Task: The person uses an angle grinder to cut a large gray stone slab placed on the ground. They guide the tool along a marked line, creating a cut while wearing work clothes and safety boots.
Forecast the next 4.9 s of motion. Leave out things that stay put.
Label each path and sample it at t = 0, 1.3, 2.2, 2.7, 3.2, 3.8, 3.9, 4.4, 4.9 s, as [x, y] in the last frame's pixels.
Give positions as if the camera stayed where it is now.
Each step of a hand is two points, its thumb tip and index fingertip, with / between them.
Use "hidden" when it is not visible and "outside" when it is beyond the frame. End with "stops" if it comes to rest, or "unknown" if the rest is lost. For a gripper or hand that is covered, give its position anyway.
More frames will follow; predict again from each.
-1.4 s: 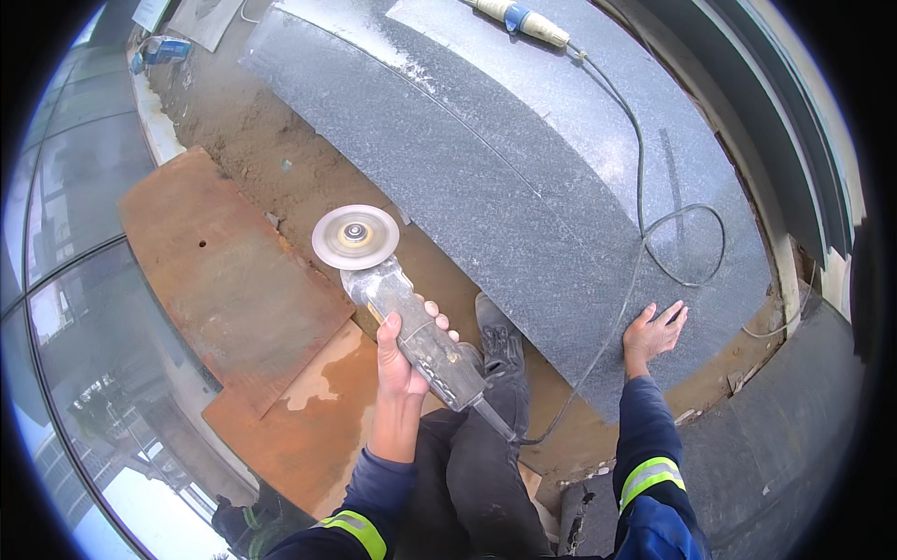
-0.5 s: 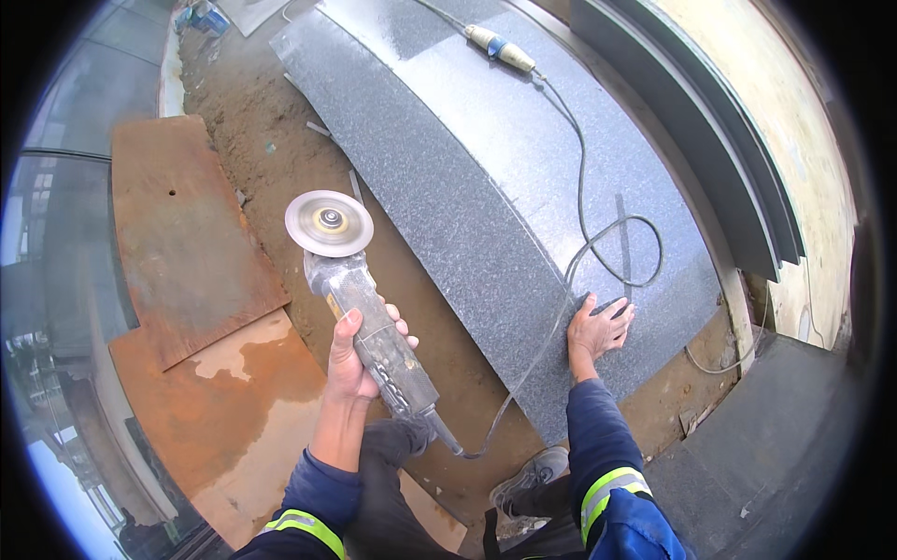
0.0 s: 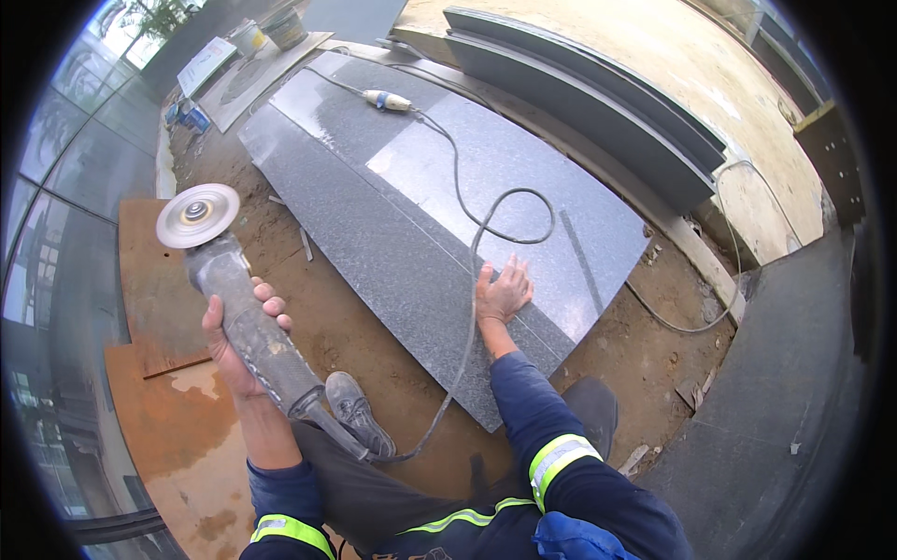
gray corded angle grinder: [241, 311] [409, 263] [353, 283] [323, 286] [331, 286] [384, 264] [401, 257] [442, 237] [480, 224]
small dark stone piece: [496, 276] [512, 268] hidden hidden hidden hidden hidden hidden hidden
left hand: [207, 302]/[250, 278] [403, 251]/[427, 259] [338, 283]/[366, 275] [307, 292]/[335, 279] [315, 290]/[341, 280] [379, 260]/[399, 257] [401, 251]/[415, 250] [447, 253]/[454, 244] [425, 283]/[451, 279]
right hand: [487, 265]/[515, 256] [509, 272]/[517, 253] [582, 296]/[587, 295] [584, 300]/[590, 298] [589, 297]/[595, 293] [569, 290]/[584, 263] [485, 325]/[503, 277] [457, 304]/[465, 291] [476, 293]/[490, 288]

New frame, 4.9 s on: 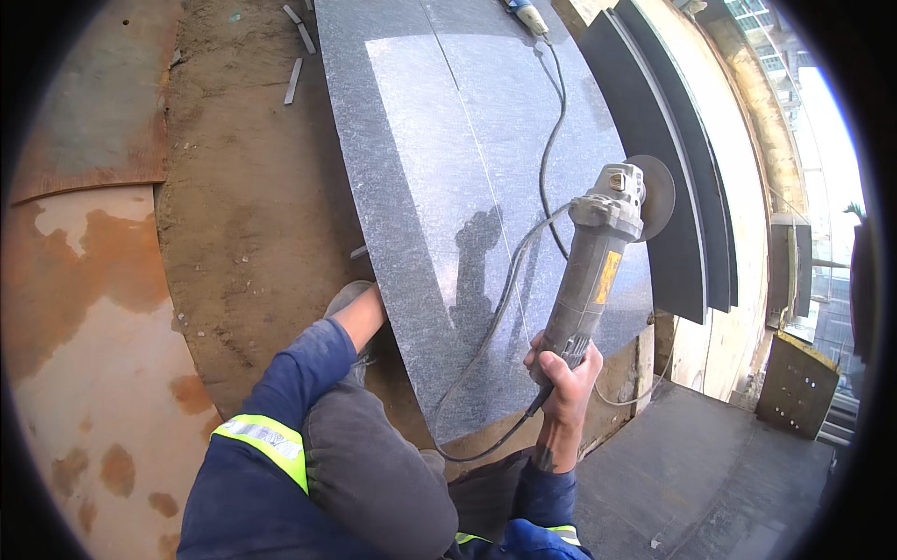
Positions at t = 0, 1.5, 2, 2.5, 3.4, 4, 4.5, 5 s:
gray corded angle grinder: [594, 263] [361, 176] [449, 160] [443, 108] [441, 108] [441, 99] [447, 109] [443, 98]
left hand: [415, 238]/[444, 248] [353, 174]/[377, 162] [462, 172]/[461, 166] [451, 110]/[454, 122] [445, 109]/[445, 123] [440, 99]/[449, 119] [446, 110]/[458, 138] [444, 96]/[448, 112]
right hand: [545, 350]/[545, 338] [502, 384]/[503, 353] [441, 263]/[491, 204] [442, 187]/[468, 129] [443, 182]/[463, 130] [443, 168]/[460, 118] [450, 188]/[467, 135] [447, 168]/[464, 119]

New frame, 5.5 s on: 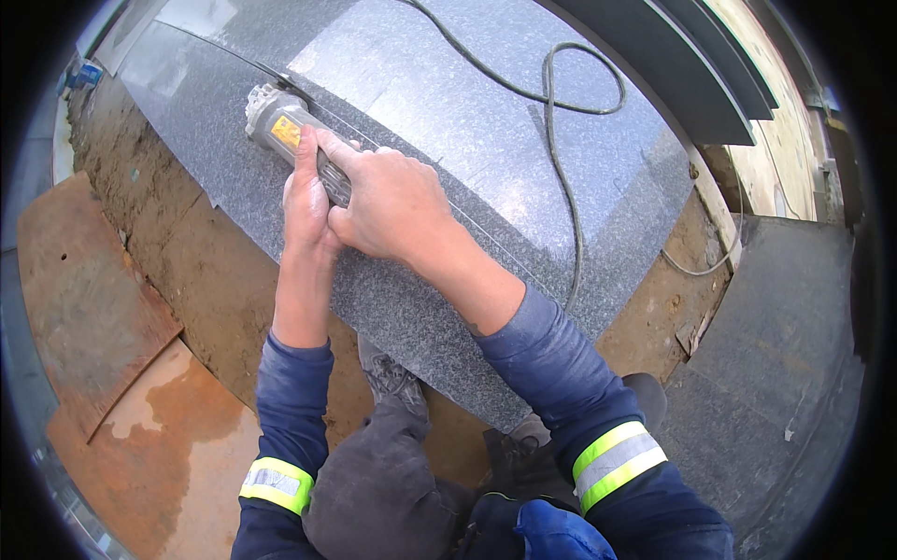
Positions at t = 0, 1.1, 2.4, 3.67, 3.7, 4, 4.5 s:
left hand: [298, 134]/[328, 136] [305, 149]/[345, 136] [300, 133]/[326, 124] [320, 159]/[357, 149] [317, 157]/[356, 147] [306, 140]/[341, 131] [319, 151]/[355, 141]
right hand: [347, 206]/[326, 133] [344, 201]/[329, 134] [327, 183]/[320, 121] [352, 217]/[340, 148] [350, 215]/[337, 147] [339, 195]/[326, 130] [348, 208]/[338, 139]

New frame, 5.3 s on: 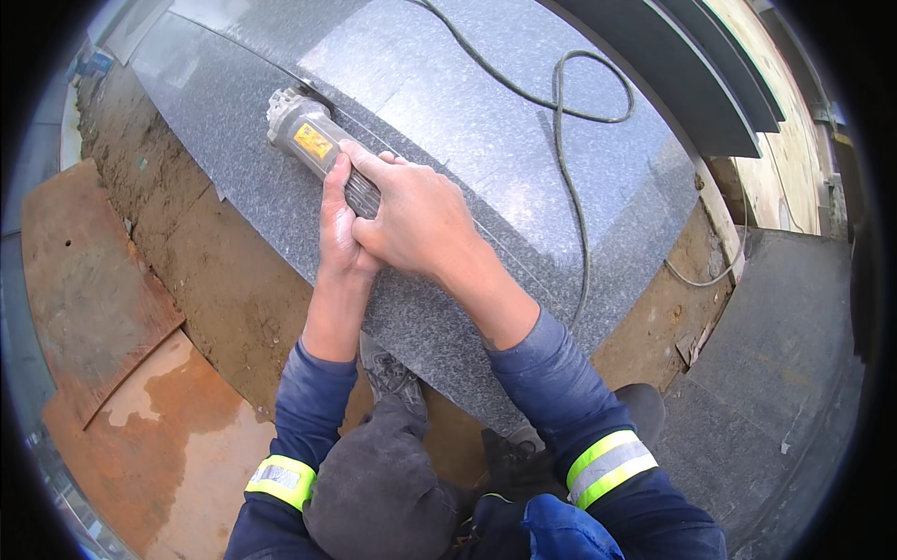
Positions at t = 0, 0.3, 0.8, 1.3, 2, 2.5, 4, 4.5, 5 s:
left hand: [338, 159]/[369, 147] [320, 137]/[349, 130] [337, 161]/[374, 151] [326, 141]/[354, 134] [319, 142]/[353, 136] [334, 151]/[362, 144] [332, 146]/[362, 140] [351, 164]/[383, 156] [347, 166]/[382, 156]
right hand: [365, 217]/[356, 146] [352, 196]/[343, 127] [371, 222]/[361, 146] [360, 200]/[346, 130] [355, 202]/[342, 134] [362, 211]/[350, 143] [367, 211]/[352, 141] [380, 228]/[370, 153] [385, 230]/[369, 153]

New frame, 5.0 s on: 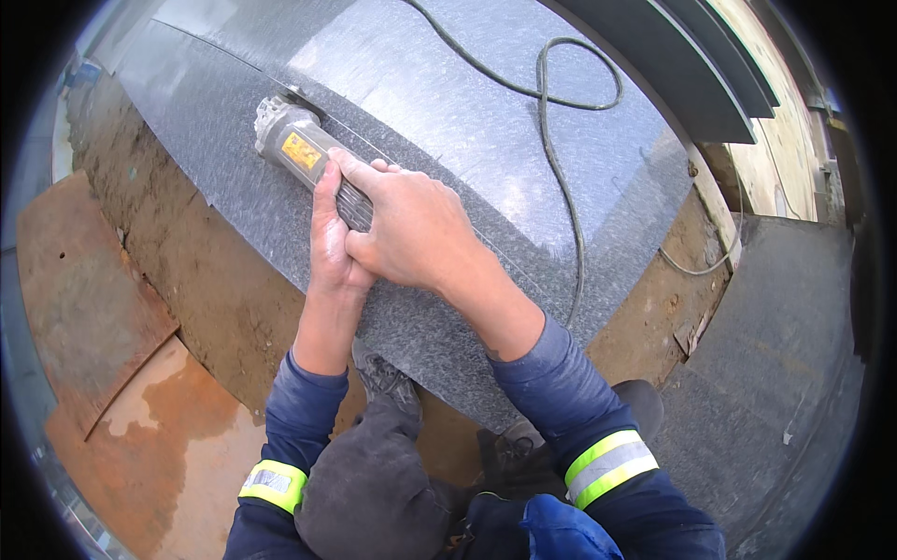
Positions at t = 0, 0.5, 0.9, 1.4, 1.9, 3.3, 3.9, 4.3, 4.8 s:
gray corded angle grinder: [308, 153] [297, 138] [312, 156] [313, 156] [302, 144] [319, 160] [307, 143] [325, 165] [310, 149]
left hand: [323, 167]/[359, 154] [307, 149]/[343, 140] [331, 170]/[364, 158] [329, 171]/[364, 159] [314, 154]/[347, 142] [338, 176]/[373, 163] [319, 152]/[351, 144] [343, 181]/[378, 168] [319, 159]/[350, 149]
right hand: [364, 230]/[344, 153] [347, 210]/[331, 137] [368, 238]/[352, 160] [370, 236]/[350, 157] [355, 220]/[335, 148] [379, 239]/[358, 163] [360, 217]/[341, 145] [385, 251]/[366, 167] [360, 224]/[345, 149]

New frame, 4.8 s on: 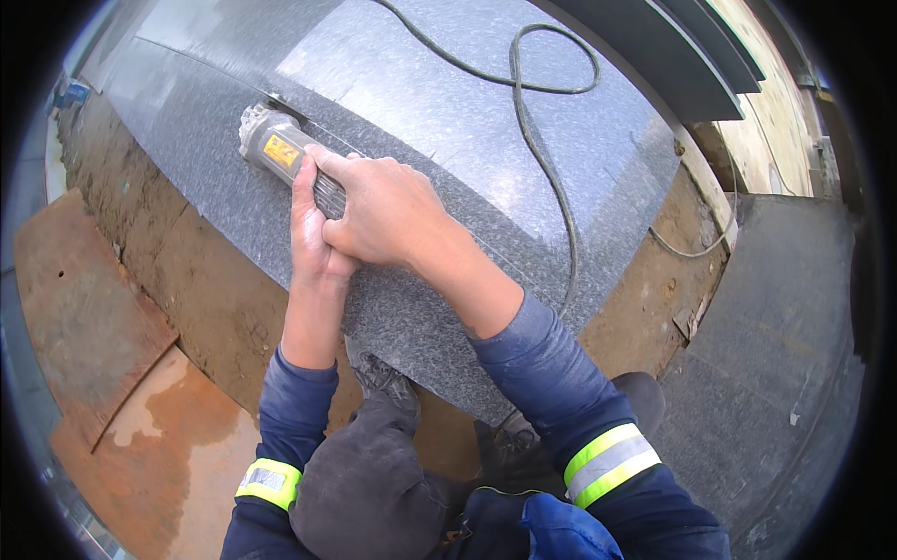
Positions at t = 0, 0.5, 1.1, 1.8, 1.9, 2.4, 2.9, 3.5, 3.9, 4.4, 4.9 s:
gray corded angle grinder: [289, 153] [309, 169] [308, 169] [310, 166] [307, 163] [306, 163] [318, 173] [301, 161] [328, 182] [306, 162] [333, 187]
left hand: [299, 162]/[330, 150] [324, 186]/[359, 176] [325, 182]/[362, 172] [327, 174]/[359, 164] [324, 170]/[354, 159] [322, 166]/[350, 159] [338, 184]/[369, 172] [315, 167]/[341, 156] [351, 196]/[380, 184] [319, 168]/[347, 158] [357, 202]/[384, 188]
right hand: [340, 222]/[323, 151] [370, 252]/[350, 172] [364, 246]/[349, 168] [368, 241]/[348, 167] [363, 238]/[343, 164] [355, 235]/[345, 158] [375, 251]/[356, 173] [357, 236]/[337, 159] [392, 267]/[371, 185] [357, 232]/[341, 159] [393, 270]/[376, 187]

